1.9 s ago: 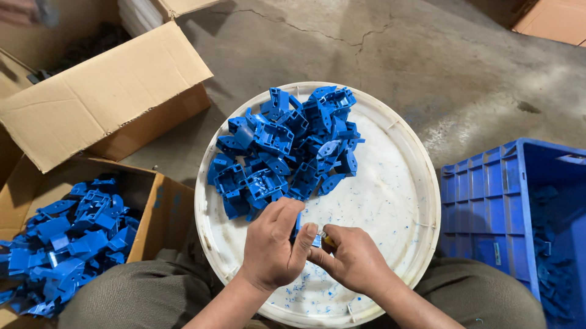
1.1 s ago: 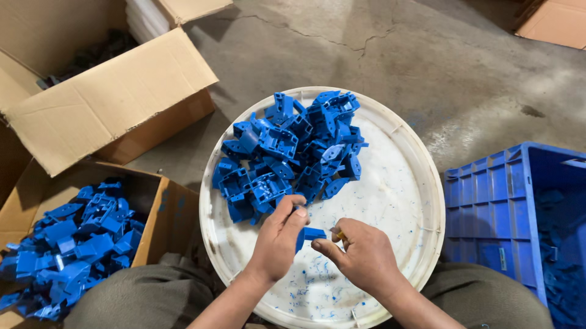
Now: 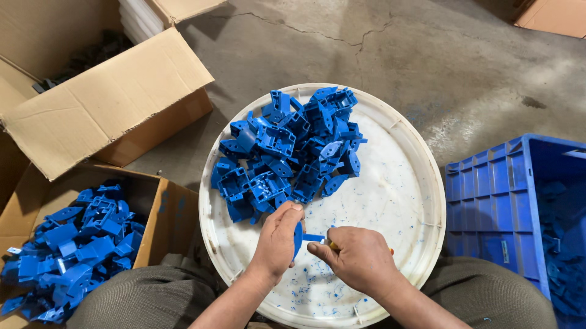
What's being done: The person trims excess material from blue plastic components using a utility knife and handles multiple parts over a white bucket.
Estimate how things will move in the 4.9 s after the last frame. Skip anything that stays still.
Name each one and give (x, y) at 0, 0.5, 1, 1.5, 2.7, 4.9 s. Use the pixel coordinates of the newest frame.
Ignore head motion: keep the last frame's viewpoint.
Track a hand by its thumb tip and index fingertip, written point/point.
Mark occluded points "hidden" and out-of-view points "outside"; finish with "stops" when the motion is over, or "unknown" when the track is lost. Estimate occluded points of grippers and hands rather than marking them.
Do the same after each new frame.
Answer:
yellow utility knife: (333, 244) (342, 234) (347, 229) (350, 230) hidden hidden
blue plastic component: (303, 238) (302, 238) (308, 240) (286, 230) hidden hidden
left hand: (296, 207)/(302, 225) (289, 206)/(307, 218) (297, 209)/(312, 217) (282, 197)/(291, 204) (232, 179)/(221, 159) unknown
right hand: (309, 249)/(339, 254) (316, 247)/(328, 239) (323, 239)/(329, 236) (330, 239)/(327, 232) (331, 258)/(329, 249) unknown

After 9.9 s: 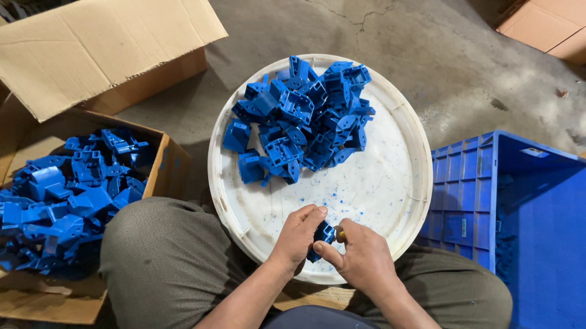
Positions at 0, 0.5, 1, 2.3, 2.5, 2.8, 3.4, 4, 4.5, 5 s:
yellow utility knife: (342, 235) (340, 235) (335, 245) (336, 239) (338, 235) (336, 235) (332, 242) (341, 235) (333, 237) (329, 247)
blue plastic component: (321, 239) (321, 239) (323, 234) (318, 229) (312, 219) (319, 218) (319, 218) (316, 236) stops
left hand: (323, 209)/(320, 227) (322, 211)/(318, 230) (320, 211)/(314, 228) (319, 209)/(312, 225) (317, 212)/(314, 216) (318, 222)/(314, 217) (321, 221)/(317, 218) (319, 210)/(316, 224) stops
right hand: (315, 248)/(342, 239) (313, 250)/(340, 239) (317, 248)/(338, 257) (315, 245)/(333, 242) (316, 243)/(333, 236) (313, 242)/(336, 243) (315, 240)/(336, 251) (310, 259)/(335, 236) (304, 271)/(332, 239) (302, 262)/(331, 247)

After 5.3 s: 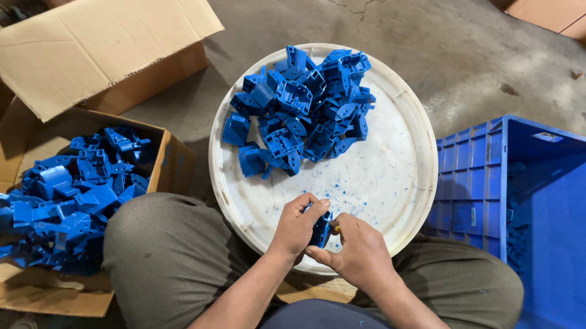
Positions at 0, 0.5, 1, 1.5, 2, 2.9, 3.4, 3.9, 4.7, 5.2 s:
yellow utility knife: (336, 228) (337, 229) (337, 228) (337, 227) (336, 232) (329, 239) (335, 223) (333, 226) (340, 219) (337, 223)
blue plastic component: (320, 229) (321, 226) (321, 224) (320, 224) (321, 224) (316, 220) (313, 210) (313, 209) (313, 209) (315, 213)
left hand: (325, 202)/(323, 215) (326, 201)/(323, 214) (326, 201)/(323, 213) (326, 199)/(322, 212) (326, 200)/(323, 214) (311, 193)/(312, 204) (297, 192)/(301, 193) (299, 191)/(303, 195) (309, 188)/(306, 195) (312, 188)/(309, 199)
right hand: (309, 253)/(336, 232) (308, 250)/(339, 235) (307, 249)/(339, 234) (307, 248)/(337, 232) (308, 248)/(340, 236) (309, 242)/(333, 249) (312, 231)/(334, 228) (315, 226)/(334, 232) (314, 231)/(333, 219) (312, 236)/(335, 226)

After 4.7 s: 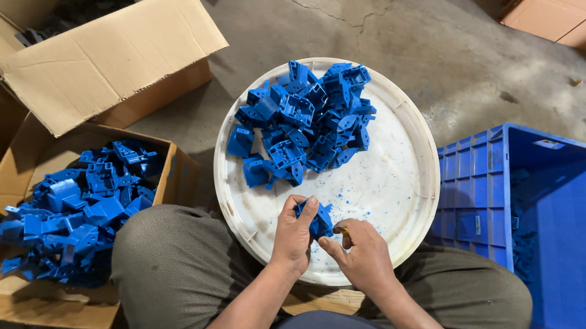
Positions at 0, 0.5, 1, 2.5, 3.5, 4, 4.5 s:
yellow utility knife: (344, 231) (341, 235) (341, 236) (341, 235) (355, 242) (357, 244) (360, 239)
blue plastic component: (318, 221) (319, 225) (320, 225) (321, 226) (319, 236) (323, 236) (334, 233)
left hand: (313, 201)/(311, 207) (316, 201)/(314, 211) (321, 200)/(314, 215) (322, 202)/(315, 217) (332, 213)/(322, 223) (330, 212)/(322, 222) (340, 211)/(327, 221)
right hand: (319, 243)/(338, 231) (317, 249)/(339, 238) (316, 249)/(338, 236) (315, 250)/(341, 237) (314, 262)/(344, 252) (316, 262)/(345, 248) (347, 245)/(356, 245)

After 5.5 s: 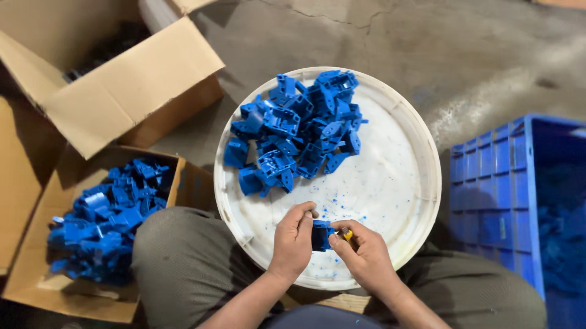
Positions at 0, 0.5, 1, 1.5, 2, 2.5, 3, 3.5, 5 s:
yellow utility knife: (347, 235) (324, 237) (325, 238) (323, 240) (324, 245) (322, 242) (324, 248) (326, 251) (334, 231)
blue plastic component: (320, 235) (309, 240) (313, 242) (312, 242) (314, 242) (313, 241) (315, 240) stops
left hand: (310, 213)/(317, 208) (311, 209)/(314, 209) (318, 212)/(319, 211) (318, 212)/(319, 212) (318, 213)/(319, 213) (317, 211)/(319, 211) (317, 211)/(319, 211) (317, 210)/(316, 210) (311, 209)/(318, 220)
right hand: (332, 241)/(331, 231) (299, 267)/(318, 236) (299, 268)/(327, 241) (299, 268)/(328, 244) (301, 262)/(326, 250) (298, 264)/(326, 247) (299, 260)/(328, 255) (299, 260)/(331, 254) (311, 253)/(334, 234)

